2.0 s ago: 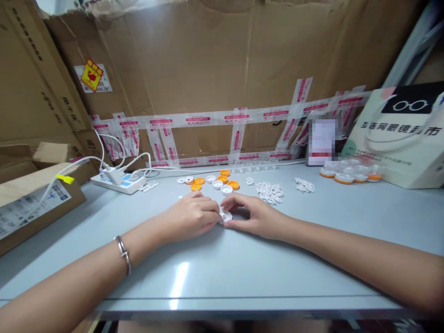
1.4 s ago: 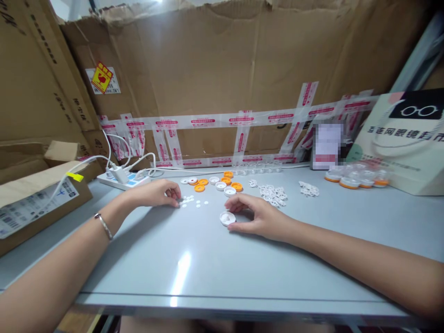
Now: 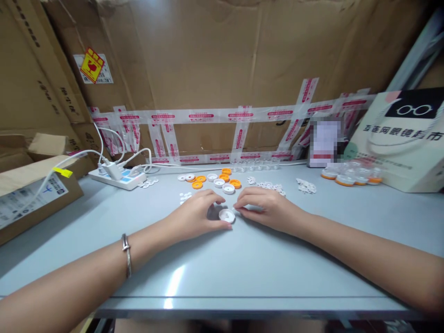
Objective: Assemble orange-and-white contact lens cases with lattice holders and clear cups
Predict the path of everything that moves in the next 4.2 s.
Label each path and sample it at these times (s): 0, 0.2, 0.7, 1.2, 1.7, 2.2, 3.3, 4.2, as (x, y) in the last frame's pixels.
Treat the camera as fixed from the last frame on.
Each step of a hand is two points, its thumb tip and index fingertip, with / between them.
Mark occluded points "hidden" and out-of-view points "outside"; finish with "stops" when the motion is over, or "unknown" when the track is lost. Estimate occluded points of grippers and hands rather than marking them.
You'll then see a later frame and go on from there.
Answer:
orange round cap: (235, 183) (235, 183) (235, 183) (235, 183) (237, 184) (231, 192) (225, 196) (224, 207)
left hand: (232, 228)/(226, 206) (231, 224)/(227, 213) (231, 225)/(227, 213) (230, 224)/(228, 214) (230, 225)/(228, 214) (222, 195)/(228, 179) (227, 205)/(231, 193) (224, 215)/(227, 203)
right hand: (239, 209)/(235, 215) (238, 213)/(235, 219) (238, 216)/(232, 221) (240, 206)/(232, 209) (241, 187)/(238, 188) (237, 190)/(233, 192) (230, 198)/(233, 192) (227, 224)/(230, 214)

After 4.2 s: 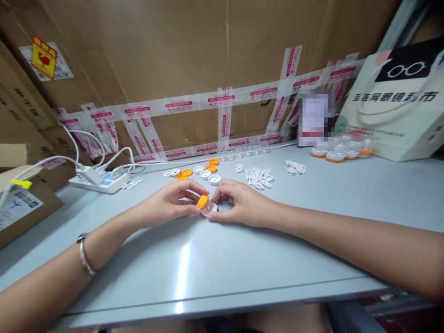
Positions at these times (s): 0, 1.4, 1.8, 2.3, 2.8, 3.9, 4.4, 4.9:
white round case base: (210, 210) (208, 214) (208, 214) (207, 216) (207, 217) (202, 220) stops
orange round cap: (203, 202) (206, 207) (206, 207) (205, 209) (205, 209) (200, 213) stops
white lens holder stem: hidden hidden hidden hidden hidden (269, 145) (210, 188) (187, 142)
left hand: (203, 211)/(207, 197) (205, 214)/(214, 210) (207, 217)/(213, 208) (207, 219)/(213, 208) (208, 224)/(216, 202) (198, 203)/(208, 191) (204, 197)/(218, 182) (194, 151)/(197, 140)
right hand: (209, 219)/(212, 208) (207, 220)/(211, 210) (207, 221)/(209, 210) (212, 188)/(213, 190) (283, 152)/(285, 152) (265, 139)/(268, 136) (208, 179)/(216, 171) (225, 151)/(227, 156)

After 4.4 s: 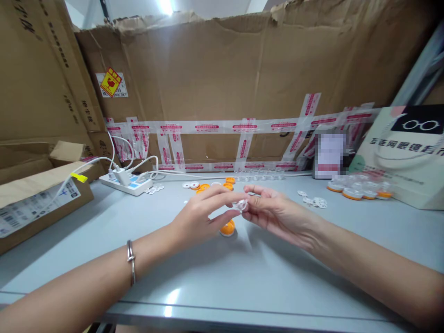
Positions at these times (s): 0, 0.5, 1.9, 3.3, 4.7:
white lens holder stem: (241, 205) (234, 166) (246, 185) (247, 191) (247, 193)
white lattice basket flap: (258, 189) (258, 189) (252, 184) (253, 190) (251, 192)
left hand: (237, 212)/(251, 201) (239, 174)/(242, 166) (245, 186)/(246, 182) (251, 195)/(249, 180) (249, 193)/(243, 192)
right hand: (241, 197)/(244, 191) (252, 173)/(251, 178) (256, 188)/(246, 179) (247, 199)/(253, 193) (245, 203)/(249, 194)

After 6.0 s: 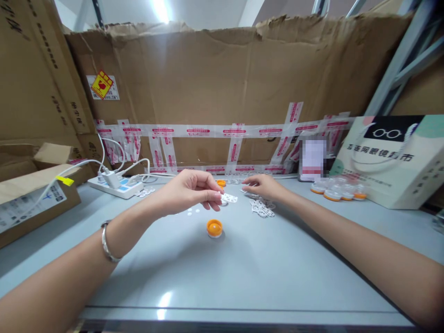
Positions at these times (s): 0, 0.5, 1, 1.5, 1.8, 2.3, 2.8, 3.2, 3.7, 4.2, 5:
white lens holder stem: (225, 198) (224, 194) (221, 202) (218, 197) (216, 198) (216, 197) (220, 201) (216, 202) (213, 205) (214, 213) (215, 220)
white lattice basket flap: (232, 199) (230, 195) (227, 206) (224, 201) (220, 202) (220, 200) (226, 203) (221, 204) (217, 208) (216, 215) (216, 217)
white lattice basket flap: hidden (245, 192) (229, 185) (222, 193) (219, 195) (221, 196) (227, 199) (223, 200) (219, 203) (217, 210) hidden
left hand: (225, 196)/(221, 199) (223, 194)/(221, 196) (218, 205)/(215, 209) (216, 203)/(215, 206) (213, 204)/(213, 206) (210, 203)/(213, 203) (212, 205)/(218, 203) (208, 207)/(210, 207) (208, 210)/(205, 211) (209, 217)/(206, 219) (222, 240)/(210, 228)
right hand: (244, 189)/(242, 187) (247, 193)/(241, 189) (233, 190)/(238, 195) (235, 197)/(217, 199) (229, 202)/(219, 200) (223, 205)/(216, 192) (226, 206)/(220, 198) (220, 210)/(220, 202) (218, 212)/(216, 201) (215, 214)/(221, 204) (217, 220)/(213, 218)

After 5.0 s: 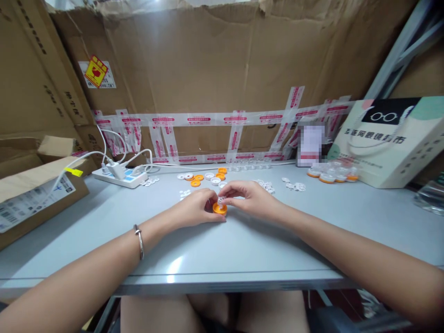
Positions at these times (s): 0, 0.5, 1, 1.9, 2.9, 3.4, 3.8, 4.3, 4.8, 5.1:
white round case base: (220, 215) (222, 212) (222, 213) (221, 209) (221, 209) (222, 209) (222, 205) (222, 199) (222, 193) (221, 192)
orange round cap: (220, 209) (222, 207) (222, 208) (221, 203) (221, 205) (222, 205) (222, 204) (220, 202) (223, 189) (222, 188)
white lens holder stem: (221, 203) (222, 202) (221, 202) (221, 198) (221, 199) (222, 199) (222, 198) (220, 196) (224, 183) (225, 182)
white lattice basket flap: (221, 200) hidden hidden (221, 196) (222, 196) hidden hidden hidden (225, 180) (226, 179)
clear plastic cup: hidden hidden hidden (267, 162) (221, 193) (222, 195) (222, 194) (221, 194) (225, 179) (227, 179)
left hand: (227, 219)/(216, 210) (228, 216)/(221, 209) (226, 215)/(221, 210) (223, 210)/(221, 205) (227, 209)/(221, 201) (227, 209)/(223, 196) (226, 209)/(223, 196) (226, 208)/(223, 191) (227, 190)/(221, 185) (229, 190)/(221, 186)
right hand: (223, 202)/(219, 201) (224, 200)/(221, 203) (222, 203)/(221, 204) (263, 159)/(264, 159) (222, 199)/(217, 190) (222, 202)/(221, 197) (220, 204)/(223, 200) (220, 202)/(225, 195) (232, 177)/(234, 177) (233, 177)/(240, 179)

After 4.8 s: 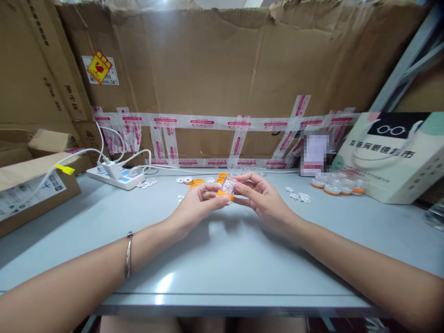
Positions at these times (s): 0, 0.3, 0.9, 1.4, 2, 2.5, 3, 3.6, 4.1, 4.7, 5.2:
clear plastic cup: (228, 186) (231, 186) (229, 189) (225, 189) (297, 168) hidden hidden hidden hidden hidden hidden
flat white gear disc: hidden hidden hidden hidden hidden hidden hidden (153, 181) (203, 188) (237, 227) hidden
left hand: (230, 198)/(223, 192) (233, 198)/(224, 193) (234, 204)/(220, 194) (233, 210)/(217, 190) (228, 199)/(219, 187) (190, 160)/(187, 154) (175, 182)/(179, 178) (160, 179)/(154, 180) (199, 187)/(203, 190) (218, 202)/(222, 206) (181, 179)/(184, 181)
right hand: (236, 184)/(238, 184) (238, 185)/(244, 186) (232, 189)/(241, 188) (224, 206)/(229, 188) (291, 173)/(292, 165) (294, 178)/(304, 172) (303, 179)/(306, 170) (286, 168)/(289, 161) (262, 169)/(257, 166) (241, 230)/(231, 213) (227, 222)/(227, 224)

